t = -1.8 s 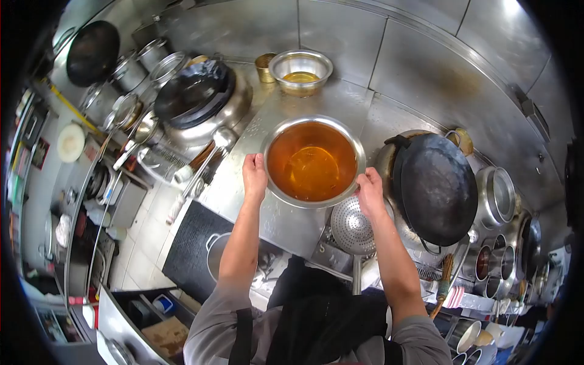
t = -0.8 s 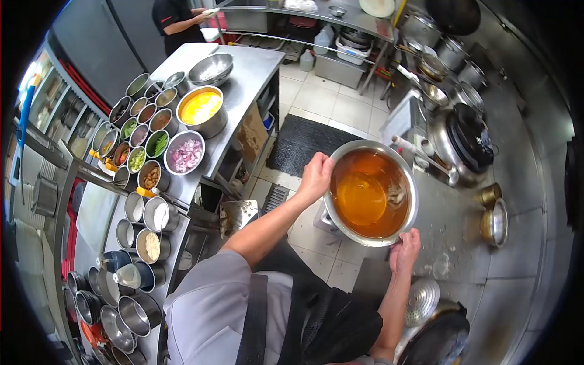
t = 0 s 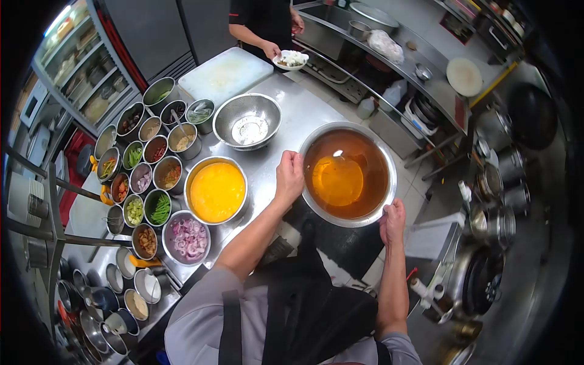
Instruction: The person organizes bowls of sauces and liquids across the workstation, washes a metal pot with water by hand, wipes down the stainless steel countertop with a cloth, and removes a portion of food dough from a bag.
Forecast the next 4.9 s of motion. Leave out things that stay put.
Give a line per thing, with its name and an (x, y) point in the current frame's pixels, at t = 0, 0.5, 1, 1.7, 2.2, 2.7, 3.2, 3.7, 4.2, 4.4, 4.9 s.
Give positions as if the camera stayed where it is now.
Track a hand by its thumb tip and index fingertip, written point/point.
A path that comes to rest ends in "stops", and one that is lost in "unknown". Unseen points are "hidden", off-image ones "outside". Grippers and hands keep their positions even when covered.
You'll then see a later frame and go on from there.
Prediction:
large steel bowl of amber oil: (347, 173) (329, 122) (311, 110) (302, 114) stops
steel bowl of yellow oil: (458, 355) (458, 355) (458, 355) (458, 355) (458, 355) (458, 355) (458, 355) (458, 360) outside outside outside
left hand: (299, 155)/(298, 159) (290, 122)/(290, 127) (273, 117)/(273, 122) (270, 114)/(252, 118) (343, 136)/(332, 124) (414, 206)/(412, 195) (465, 334)/(468, 330) (457, 358)/(460, 355) (461, 357)/(460, 355) (453, 360)/(453, 358) outside/(447, 363)
right hand: (386, 205)/(388, 202) (371, 130)/(371, 126) (351, 108)/(349, 105) (354, 121)/(351, 121) (420, 262)/(418, 261) (422, 357)/(420, 355) outside outside outside outside outside

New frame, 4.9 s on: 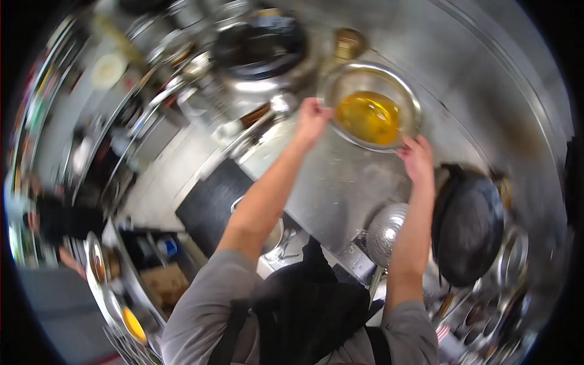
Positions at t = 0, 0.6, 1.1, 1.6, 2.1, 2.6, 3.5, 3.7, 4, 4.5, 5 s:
steel bowl of yellow oil: (370, 107) (242, 265) (233, 339) outside outside outside outside outside outside outside hidden
left hand: (332, 111)/(324, 104) (217, 281)/(208, 274) (242, 356)/(234, 356) outside outside (399, 347)/(407, 342) (387, 352)/(392, 349) outside outside outside (259, 355)/(261, 351)
right hand: (406, 136)/(407, 137) (311, 265)/(320, 269) (273, 318)/(275, 315) (288, 350)/(283, 347) outside outside/(342, 364) outside/(347, 363) (317, 362)/(317, 359) (269, 356)/(271, 355) (307, 306)/(311, 305) (276, 331)/(283, 327)

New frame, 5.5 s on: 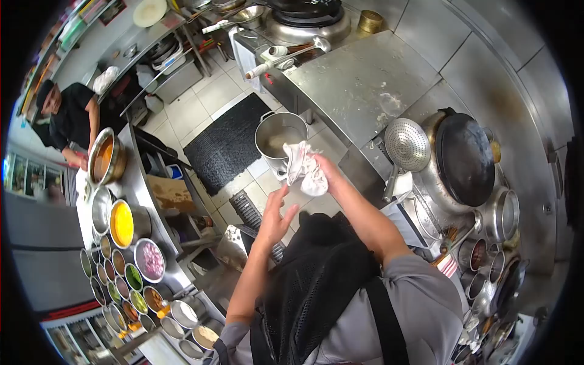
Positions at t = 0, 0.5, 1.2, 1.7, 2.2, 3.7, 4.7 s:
white cleaning cloth: (306, 168) (310, 63) (314, 77) (351, 61) (348, 66) (363, 68) (379, 126)
left hand: (295, 206)/(286, 188) (250, 178)/(245, 175) (246, 138)/(246, 137) (261, 128)/(259, 129) (296, 105)/(295, 104) (270, 127)/(269, 127) (310, 130)/(313, 128)
right hand: (310, 155)/(300, 158) (305, 64)/(310, 65) (305, 80)/(308, 80) (344, 60)/(347, 62) (337, 65)/(339, 65) (366, 65)/(363, 62) (371, 140)/(376, 138)

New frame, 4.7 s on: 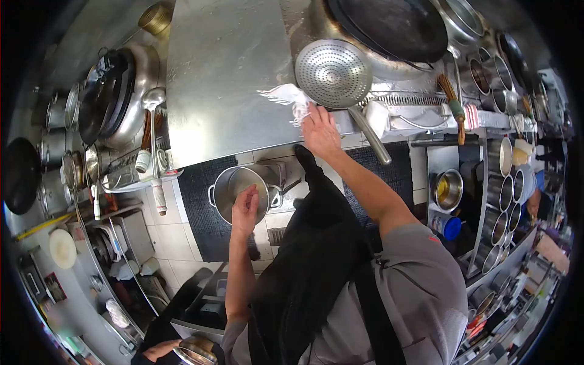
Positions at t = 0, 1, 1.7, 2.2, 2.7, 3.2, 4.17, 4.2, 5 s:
white cleaning cloth: (294, 102) (235, 123) (176, 66) (189, 7) outside (194, 0) (185, 26) (184, 28) outside
left hand: (257, 197)/(255, 188) (241, 235)/(238, 228) (196, 176)/(194, 176) (200, 185)/(200, 188) (221, 216)/(224, 219) (204, 209)/(209, 214) (224, 227)/(226, 227) stops
right hand: (305, 125)/(307, 115) (240, 105)/(244, 86) (172, 67)/(164, 64) (186, 4)/outside outside outside (174, 32)/(175, 31) (170, 35)/(171, 34) outside

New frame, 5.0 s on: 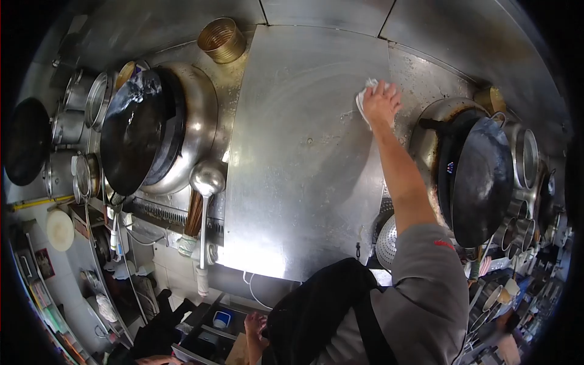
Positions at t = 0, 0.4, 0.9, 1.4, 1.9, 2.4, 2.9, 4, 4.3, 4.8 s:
white cleaning cloth: (370, 100) (332, 146) (304, 134) (328, 152) (372, 124) (350, 229) (342, 267) (271, 90) (353, 53) (350, 128)
left hand: (258, 311)/(259, 311) (261, 315)/(262, 314) (262, 317)/(263, 317) (266, 314)/(267, 313) (257, 315)/(258, 315) (264, 326)/(265, 323) (262, 339)/(263, 337) (259, 325)/(259, 324) (256, 324)/(255, 323) (256, 320)/(257, 319)
right hand: (371, 90)/(383, 83) (331, 132)/(330, 124) (293, 139)/(297, 119) (314, 155)/(324, 132) (363, 121)/(377, 107) (339, 231)/(353, 213) (328, 266)/(343, 252) (265, 93)/(266, 75) (344, 49)/(359, 39) (336, 127)/(366, 109)

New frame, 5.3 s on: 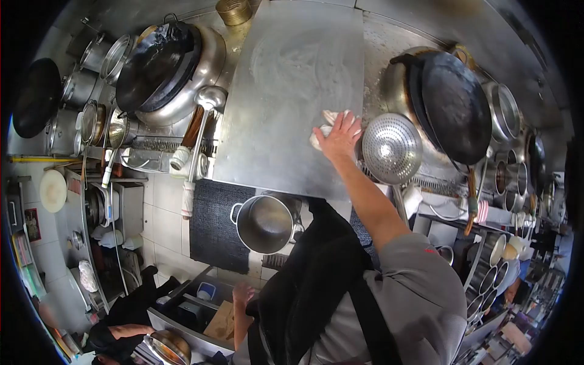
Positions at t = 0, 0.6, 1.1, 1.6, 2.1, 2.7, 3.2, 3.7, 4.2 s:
white cleaning cloth: (331, 130) (326, 194) (229, 172) (312, 103) (207, 182) (101, 244) (105, 208) (81, 234) (63, 248)
left hand: (244, 283)/(244, 279) (249, 298)/(252, 296) (261, 311)/(261, 308) (259, 310)/(262, 310) (189, 267)/(190, 266) (118, 266)/(118, 260) (115, 262)/(116, 261) (101, 274)/(104, 274) (86, 302)/(86, 302)
right hand: (318, 130)/(345, 113) (314, 194)/(329, 176) (223, 175)/(215, 163) (309, 99)/(308, 91) (202, 173)/(196, 164) (93, 233)/(91, 238) (99, 199)/(100, 206) (77, 230)/(79, 237) (59, 243)/(59, 247)

